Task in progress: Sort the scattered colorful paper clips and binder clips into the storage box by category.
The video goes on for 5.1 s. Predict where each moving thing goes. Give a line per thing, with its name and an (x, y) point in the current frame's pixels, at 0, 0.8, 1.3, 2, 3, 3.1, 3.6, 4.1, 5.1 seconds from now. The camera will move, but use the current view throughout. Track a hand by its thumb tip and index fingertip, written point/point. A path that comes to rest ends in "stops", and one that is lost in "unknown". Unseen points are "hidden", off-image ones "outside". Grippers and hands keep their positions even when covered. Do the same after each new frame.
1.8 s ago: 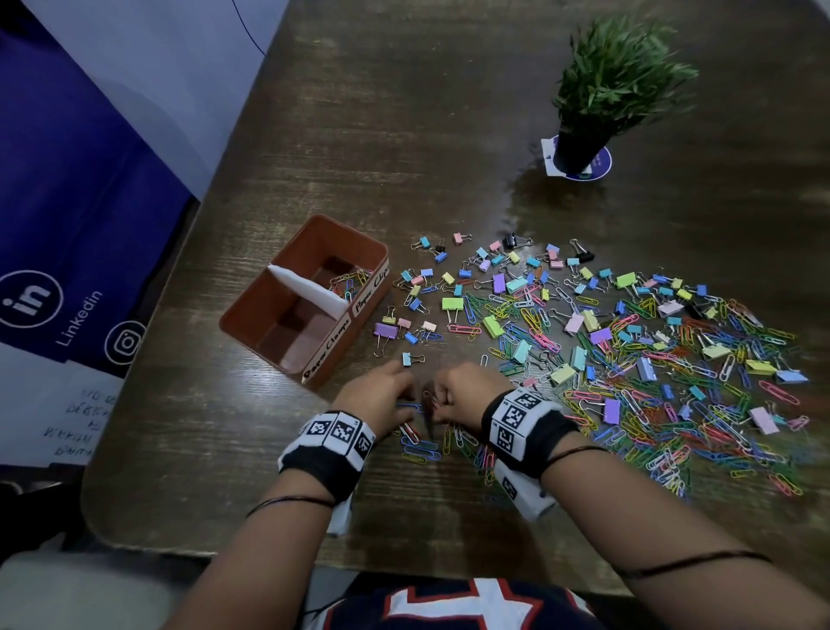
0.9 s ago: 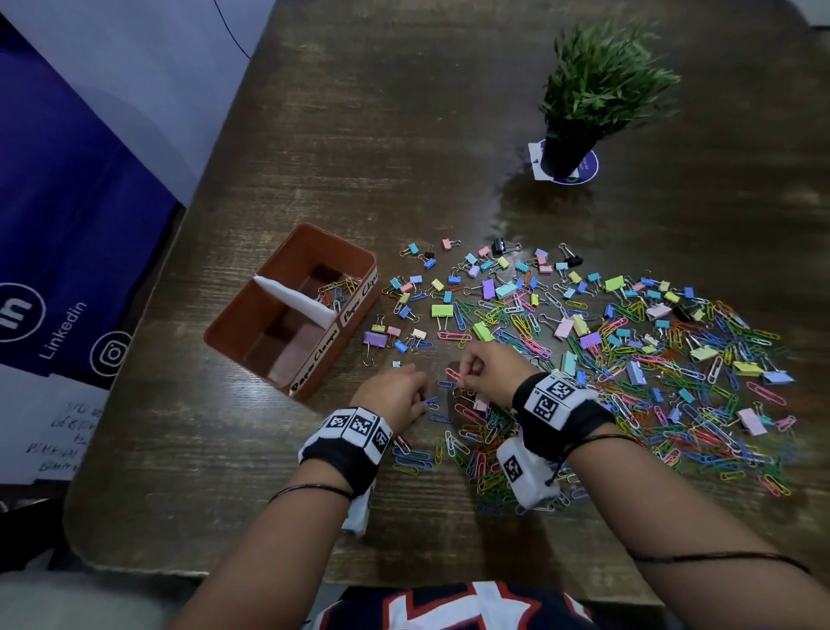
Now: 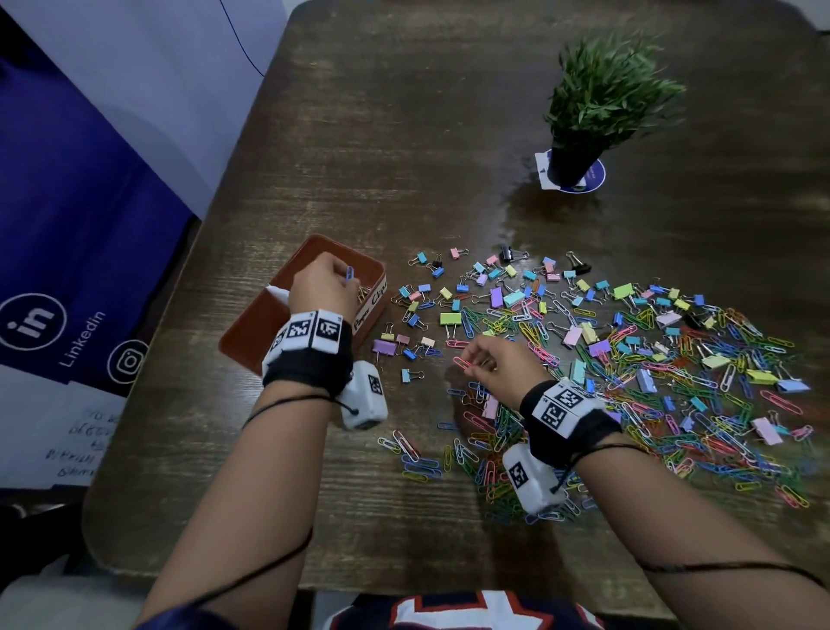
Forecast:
pink-red paper clip: (463, 364) (398, 285) (321, 296) hidden hidden hidden hidden hidden hidden
white paper clip: (388, 444) (388, 444) (388, 444) (388, 444) (391, 442) (392, 439) (393, 394) (334, 265) hidden
red paper clip: (405, 444) (405, 444) (405, 444) (405, 444) (421, 418) (422, 418) (421, 417) (424, 414) (345, 279)
left hand: (352, 274)/(346, 269) (286, 318)/(261, 287) (281, 323)/(263, 288) (333, 310)/(324, 295) (388, 447)/(385, 439) (386, 441)/(385, 437) (396, 393)/(397, 392) (337, 264)/(331, 272) (312, 317)/(272, 292)
right hand: (469, 370)/(462, 365) (403, 292)/(394, 285) (388, 290)/(365, 278) (410, 420)/(418, 415) (440, 414)/(434, 415) (442, 421)/(435, 413) (438, 408)/(434, 412) (438, 407)/(435, 408) (356, 290)/(350, 283)

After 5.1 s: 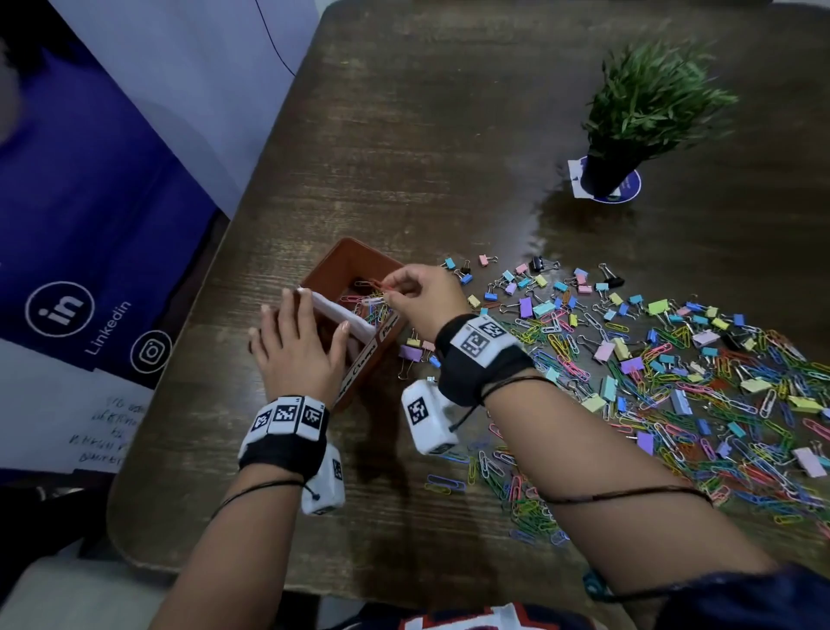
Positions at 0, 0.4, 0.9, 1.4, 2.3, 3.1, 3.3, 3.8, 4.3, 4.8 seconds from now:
blue paper clip: (448, 455) (448, 455) (448, 455) (442, 441) (470, 405) (482, 373) (488, 369) (383, 292) hidden hidden
left hand: (342, 321)/(302, 293) (341, 323)/(302, 291) (423, 346)/(420, 344) (428, 443)/(430, 431) (438, 476)/(443, 475) (371, 276)/(363, 278) (350, 280)/(329, 265) (329, 318)/(295, 290) (326, 318)/(296, 292) (438, 369)/(433, 371)
right hand: (387, 296)/(382, 288) (442, 321)/(436, 317) (464, 425)/(463, 421) (459, 439)/(456, 441) (481, 409)/(473, 405) (491, 377)/(484, 375) (501, 373)/(492, 370) (404, 296)/(388, 287) (443, 310)/(431, 306) (475, 413)/(474, 414)

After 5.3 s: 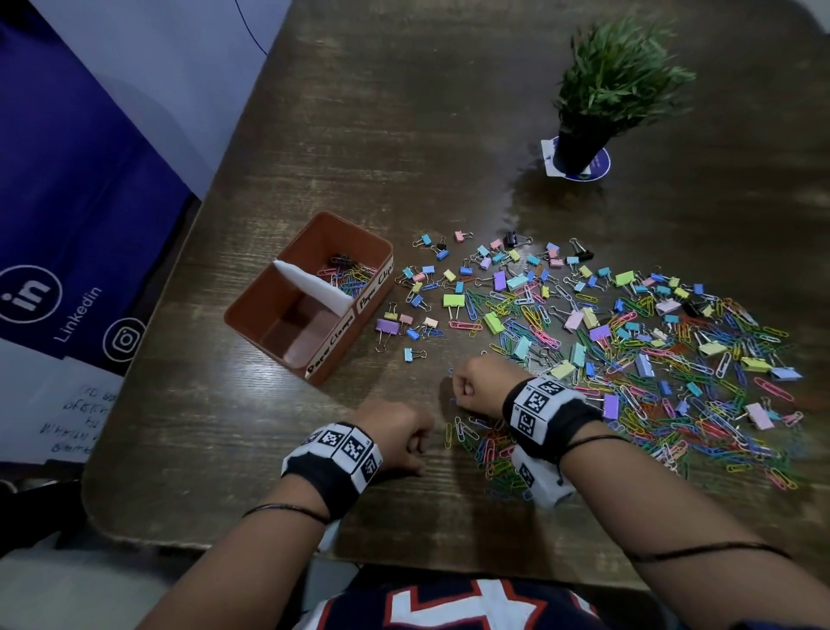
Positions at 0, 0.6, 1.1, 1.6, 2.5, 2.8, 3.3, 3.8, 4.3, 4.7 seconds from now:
blue paper clip: hidden (455, 372) (457, 373) (458, 373) (415, 295) (355, 260) hidden hidden hidden hidden
left hand: (424, 470)/(420, 447) (446, 427)/(463, 419) (446, 429)/(445, 421) (423, 339)/(419, 340) (308, 285)/(267, 261) (306, 284)/(260, 261) (329, 279)/(307, 248) (438, 334)/(440, 324) (445, 334)/(441, 325) (447, 343)/(445, 336)
right hand: (465, 392)/(461, 400) (463, 372)/(456, 368) (464, 371)/(461, 373) (463, 373)/(457, 371) (418, 308)/(418, 309) (361, 260)/(356, 252) (456, 300)/(449, 298) (472, 373)/(475, 367) (495, 336)/(498, 340) (482, 338)/(473, 333)

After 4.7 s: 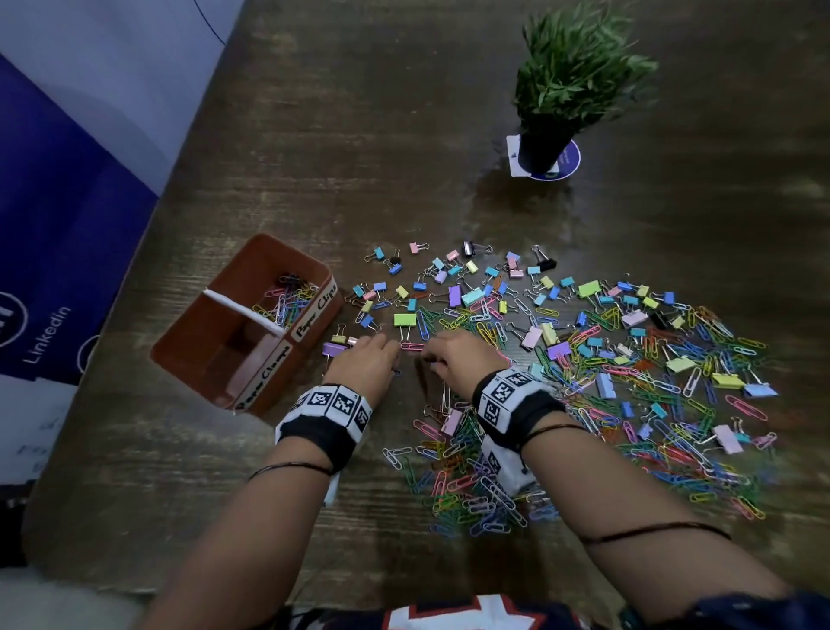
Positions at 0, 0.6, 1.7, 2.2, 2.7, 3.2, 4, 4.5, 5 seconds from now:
pink paper clip: (412, 347) (426, 355) (325, 283) hidden hidden hidden hidden hidden hidden
yellow paper clip: hidden hidden (431, 358) (425, 360) (279, 276) hidden hidden hidden hidden
large blue paper clip: hidden hidden hidden hidden hidden hidden (423, 326) (421, 324) (430, 342)
left hand: (396, 367)/(395, 359) (422, 350)/(419, 343) (323, 285)/(316, 286) (246, 284)/(231, 266) (241, 305)/(196, 283) (240, 306)/(192, 283) (352, 326)/(355, 308) (358, 315)/(356, 300) (365, 313)/(368, 307)
right hand: (431, 362)/(423, 355) (448, 369)/(445, 370) (445, 361)/(434, 355) (439, 360)/(429, 362) (291, 280)/(284, 281) (333, 275)/(317, 273) (436, 326)/(434, 323) (435, 323)/(436, 318) (443, 346)/(448, 342)

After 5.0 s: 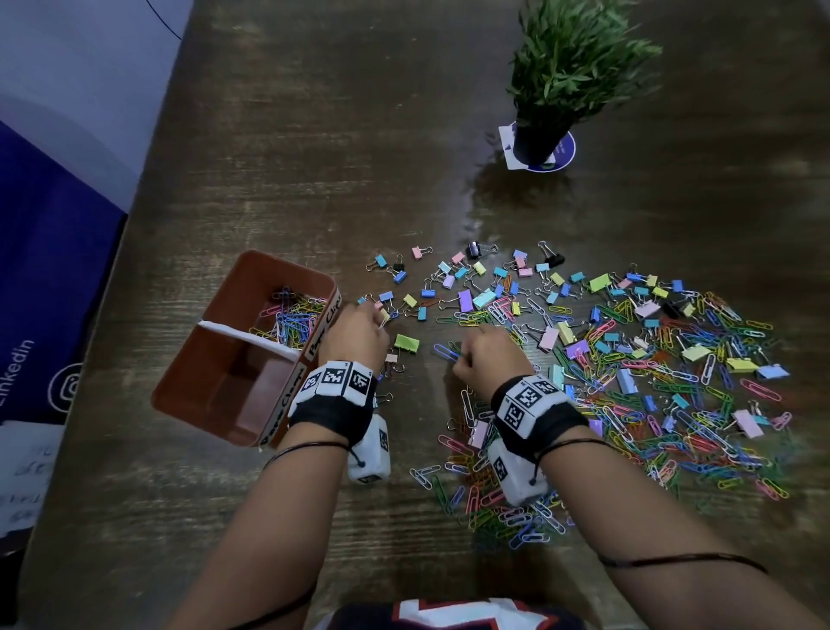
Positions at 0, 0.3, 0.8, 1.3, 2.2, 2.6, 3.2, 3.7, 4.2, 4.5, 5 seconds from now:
large blue paper clip: (446, 352) (456, 351) (456, 347) (441, 344) (379, 318) (276, 297) hidden hidden hidden hidden hidden
pale pink paper clip: hidden hidden (393, 326) (335, 287) hidden hidden hidden hidden hidden hidden hidden
white paper clip: (421, 478) (421, 478) (421, 478) (421, 478) (421, 478) (421, 478) (421, 478) (421, 478) (424, 475) (430, 459) (421, 455)
left hand: (376, 327)/(376, 320) (386, 318)/(389, 312) (394, 322)/(390, 325) (335, 291)/(335, 287) (244, 336)/(196, 307) (248, 337)/(195, 311) (266, 336)/(221, 299) (426, 404)/(417, 394) (422, 476)/(420, 463) (418, 467)/(416, 465) (407, 464)/(405, 460)
right hand: (461, 355)/(464, 350) (470, 362)/(474, 359) (472, 357)/(475, 355) (456, 356)/(459, 355) (388, 329)/(390, 330) (294, 310)/(292, 305) (425, 329)/(415, 326) (456, 406)/(460, 405) (445, 441)/(448, 432) (442, 437)/(443, 433) (445, 492)/(423, 484)

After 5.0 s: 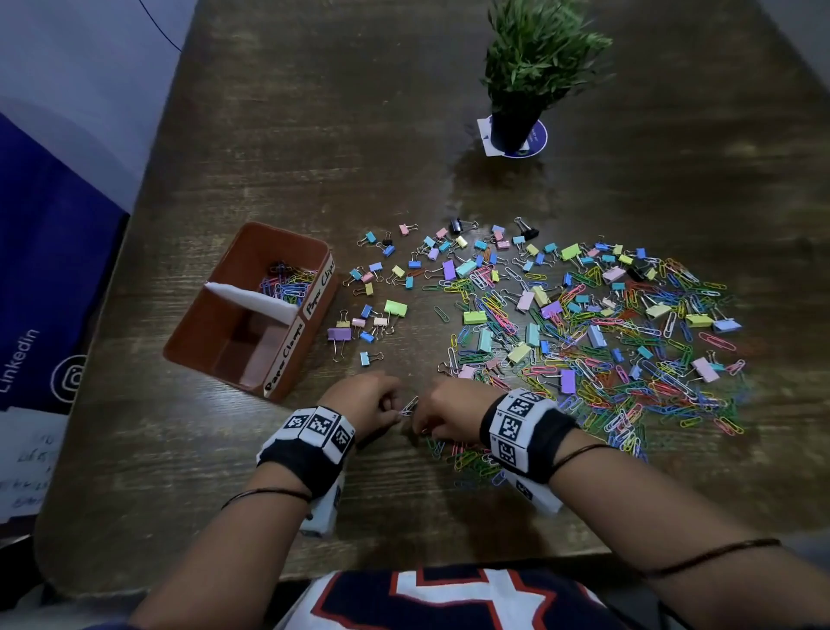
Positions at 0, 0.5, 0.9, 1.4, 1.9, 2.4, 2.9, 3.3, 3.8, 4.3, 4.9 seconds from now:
white paper clip: (410, 407) (394, 381) (351, 298) hidden hidden hidden hidden hidden hidden hidden hidden
green paper clip: (424, 439) (418, 436) (402, 389) (416, 348) (355, 284) hidden hidden hidden hidden hidden hidden
white paper clip: hidden hidden hidden hidden hidden hidden hidden hidden hidden (447, 368) (461, 336)
left hand: (397, 414)/(395, 409) (387, 385)/(390, 383) (347, 302)/(347, 304) (268, 272)/(254, 264) (235, 300)/(200, 279) (235, 303)/(200, 280) (251, 285)/(215, 260) (395, 307)/(392, 293) (457, 351)/(463, 338) (442, 352)/(436, 347) (453, 342)/(453, 338)
right hand: (432, 434)/(412, 429) (431, 422)/(429, 419) (416, 383)/(416, 383) (422, 353)/(427, 349) (367, 288)/(373, 289) (271, 269)/(271, 250) (402, 264)/(390, 262) (465, 309)/(457, 309) (470, 335)/(461, 328) (474, 334)/(473, 336) (482, 344)/(481, 345)

